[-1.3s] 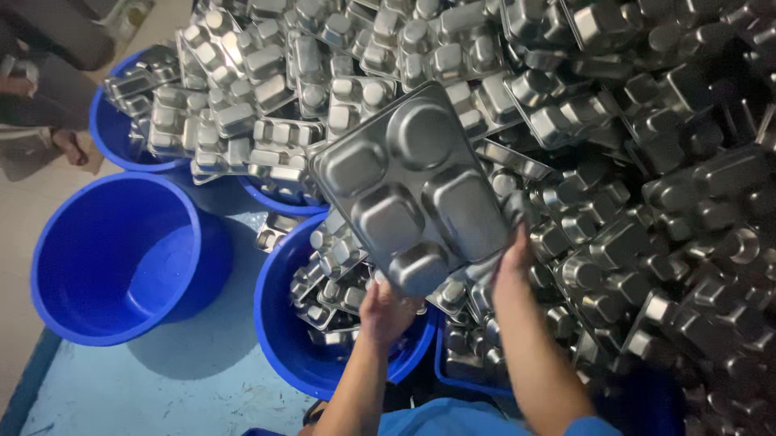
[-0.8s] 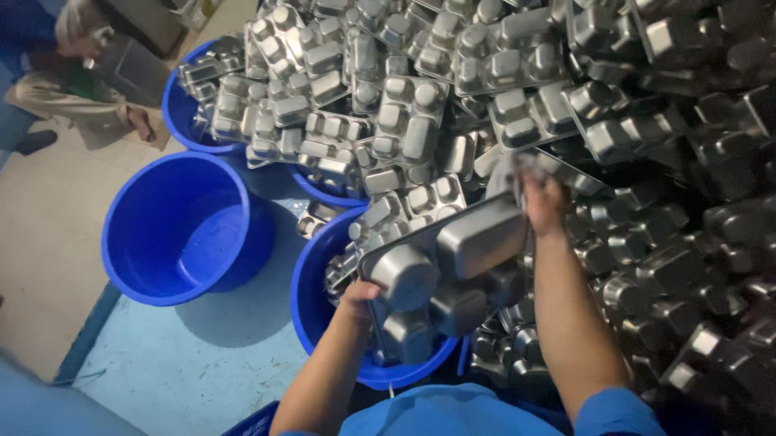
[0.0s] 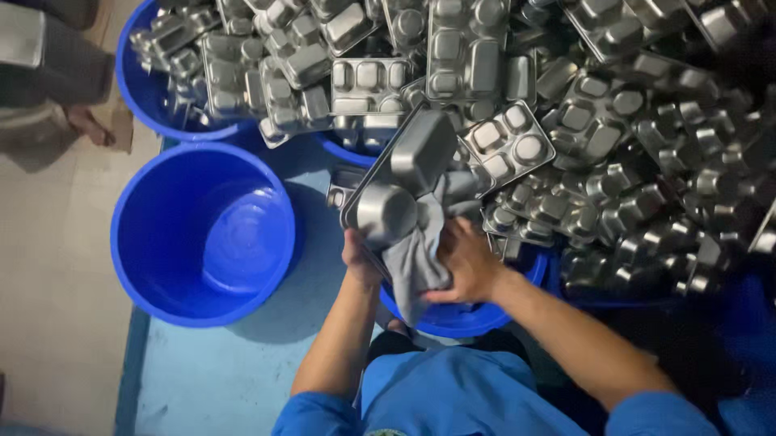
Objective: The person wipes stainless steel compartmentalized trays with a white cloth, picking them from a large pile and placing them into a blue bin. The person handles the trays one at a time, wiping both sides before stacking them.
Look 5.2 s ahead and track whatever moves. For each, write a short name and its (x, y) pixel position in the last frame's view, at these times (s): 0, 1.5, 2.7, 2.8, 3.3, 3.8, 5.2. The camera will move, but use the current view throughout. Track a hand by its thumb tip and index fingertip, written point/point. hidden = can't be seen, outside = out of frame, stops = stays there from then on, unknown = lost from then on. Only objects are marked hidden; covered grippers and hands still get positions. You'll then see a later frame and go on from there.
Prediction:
steel compartment tray: (406, 194) (393, 237) (387, 222) (390, 209) (403, 240) (406, 244) (410, 195)
white cloth: (424, 242) (446, 220) (473, 259) (479, 245) (406, 203) (401, 230) (454, 328)
left hand: (344, 236)/(377, 207) (336, 350)/(361, 252) (320, 210)/(354, 194) (323, 210)/(351, 194) (360, 246)/(384, 207) (354, 235)/(396, 195) (346, 207)/(387, 185)
right hand: (425, 297)/(426, 247) (440, 224)/(423, 214) (440, 259)/(461, 245) (455, 254)/(474, 245) (383, 231)/(396, 213) (369, 261)/(380, 231) (464, 338)/(477, 316)

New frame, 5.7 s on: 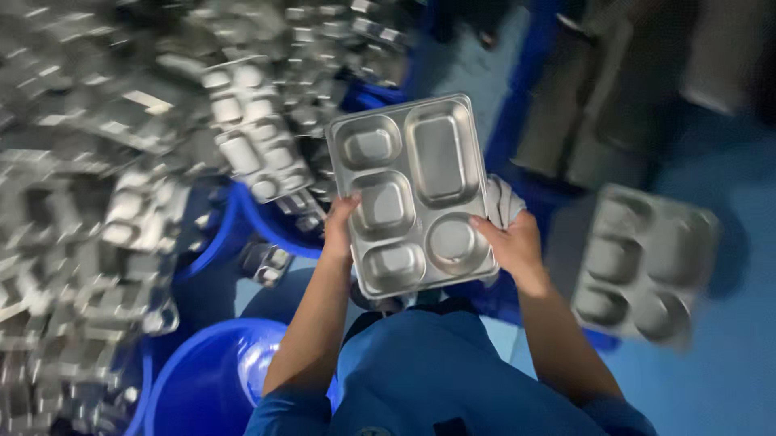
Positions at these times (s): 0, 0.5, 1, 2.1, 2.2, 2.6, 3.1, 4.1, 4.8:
steel compartment tray: (412, 196) (608, 240) (627, 245) (627, 245) (627, 245) (627, 245) hidden hidden hidden
white cloth: (503, 202) outside (561, 256) (303, 207) (299, 209) (297, 185) (273, 152) (266, 156) (299, 179)
steel compartment tray: (264, 160) (264, 160) (264, 160) (264, 160) (264, 160) (264, 160) (264, 160) (264, 160) (267, 139)
left hand: (353, 205)/(362, 191) (564, 232)/(538, 211) (516, 239)/(537, 222) (218, 258)/(227, 229) (210, 257)/(211, 228) (229, 239)/(220, 220) (201, 204)/(203, 204) (270, 182)/(260, 164) (250, 168)/(252, 166)
right hand: (473, 222)/(478, 202) (753, 288)/(764, 284) (600, 284)/(589, 248) (378, 159)/(372, 154) (375, 160)/(370, 153) (362, 135)/(362, 134) (320, 101)/(313, 90) (285, 161)/(285, 167) (304, 172)/(301, 176)

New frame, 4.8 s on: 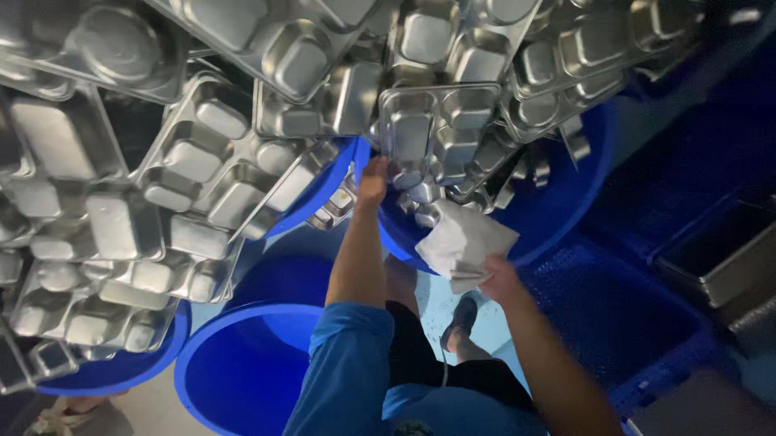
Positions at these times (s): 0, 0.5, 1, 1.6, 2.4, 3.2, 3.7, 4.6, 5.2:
white cloth: (464, 245) (456, 250) (480, 380) (700, 410) outside outside outside (478, 274) outside
steel compartment tray: (439, 133) (464, 187) (440, 260) outside outside outside outside outside outside
left hand: (387, 156)/(388, 146) (411, 216)/(410, 209) (360, 320)/(404, 290) outside/(370, 431) outside outside outside outside outside
right hand: (482, 248)/(466, 236) (451, 249)/(442, 245) outside/(424, 421) outside/(696, 356) outside outside outside (480, 311)/(471, 267) outside

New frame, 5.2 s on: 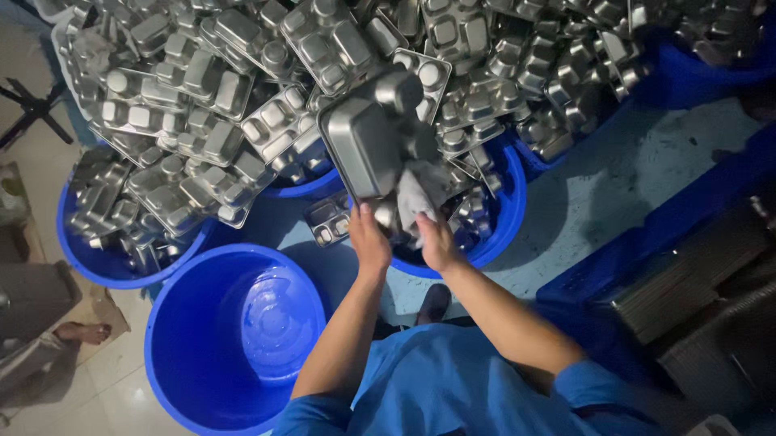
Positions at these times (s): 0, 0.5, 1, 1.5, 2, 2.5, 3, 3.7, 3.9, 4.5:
white cloth: (420, 196) (458, 154) (487, 207) (503, 258) (709, 378) outside outside outside outside outside
steel compartment tray: (382, 145) (363, 191) (368, 209) (431, 269) (565, 344) outside outside outside stops
left hand: (357, 204)/(366, 197) (340, 238)/(362, 219) (339, 245)/(362, 229) (451, 315)/(438, 244) (466, 325)/(471, 266) (653, 429)/(663, 397) outside/(684, 421) outside/(667, 417) outside/(657, 414) (658, 419)/(657, 415)
right hand: (419, 215)/(411, 195) (443, 180)/(453, 163) (444, 222)/(468, 205) (491, 253)/(507, 238) (740, 409)/(756, 372) outside outside outside/(739, 429) outside outside

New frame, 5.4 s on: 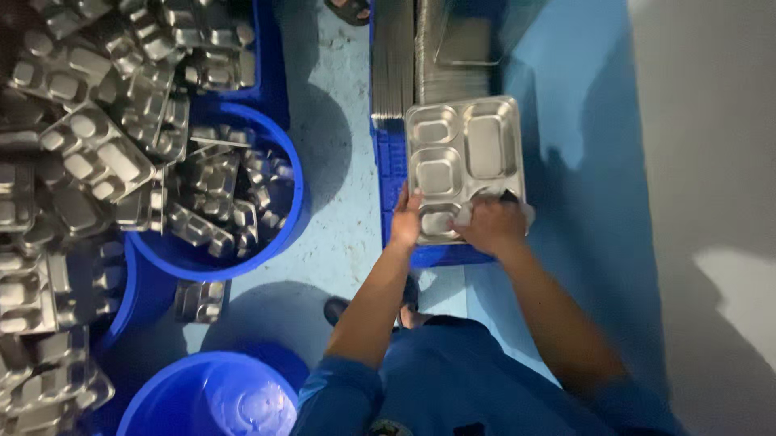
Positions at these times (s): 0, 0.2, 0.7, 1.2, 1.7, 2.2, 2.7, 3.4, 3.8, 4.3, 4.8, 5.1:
white cloth: (497, 212) (486, 230) (359, 231) (278, 290) (159, 259) (146, 217) (205, 215) (163, 223) (113, 228) (147, 219) (133, 205) (99, 207)
steel compartment tray: (3, 202) (3, 202) (3, 202) (3, 202) (3, 202) (3, 202) (3, 202) (3, 202) (3, 202) (21, 204) (23, 209) (75, 166)
left hand: (419, 194)/(408, 185) (422, 197)/(410, 188) (311, 241)/(318, 229) (242, 306)/(230, 284) (107, 309)/(97, 299) (120, 277)/(106, 268) (187, 276)/(188, 276) (152, 236)/(164, 236) (126, 232)/(127, 224) (23, 253)/(37, 242) (17, 252)/(36, 237) (44, 210)/(58, 219)
right hand: (453, 225)/(483, 212) (464, 220)/(468, 220) (375, 221)/(352, 214) (264, 275)/(263, 271) (209, 199)/(204, 192) (155, 146)/(151, 147) (196, 166)/(192, 161) (147, 205)/(151, 201) (123, 222)/(126, 224) (152, 204)/(155, 211) (142, 197)/(139, 199) (81, 101)/(84, 113)

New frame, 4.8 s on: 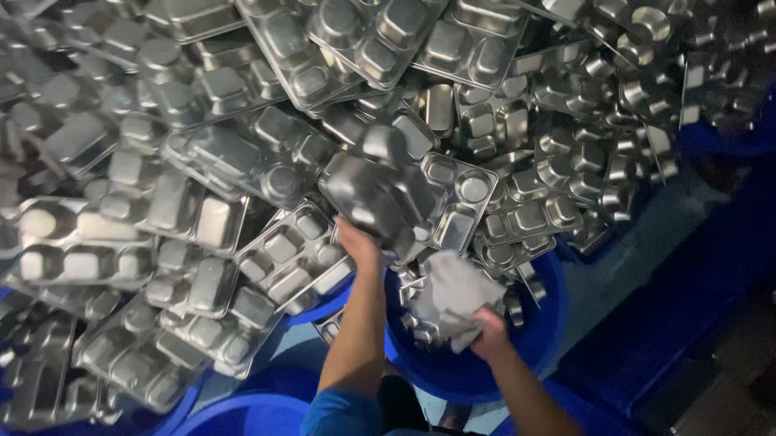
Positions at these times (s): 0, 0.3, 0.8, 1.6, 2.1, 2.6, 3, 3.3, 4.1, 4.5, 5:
white cloth: (455, 294) (493, 340) outside outside outside outside outside outside (551, 371) (546, 340) hidden
steel compartment tray: (378, 194) (527, 305) (572, 421) outside outside outside outside outside outside outside outside
left hand: (340, 222)/(356, 217) (508, 359)/(492, 358) outside/(563, 406) outside outside outside outside outside outside outside outside
right hand: (478, 310)/(462, 293) (611, 289)/(575, 269) outside outside outside outside outside outside outside (535, 374)/(500, 364) outside

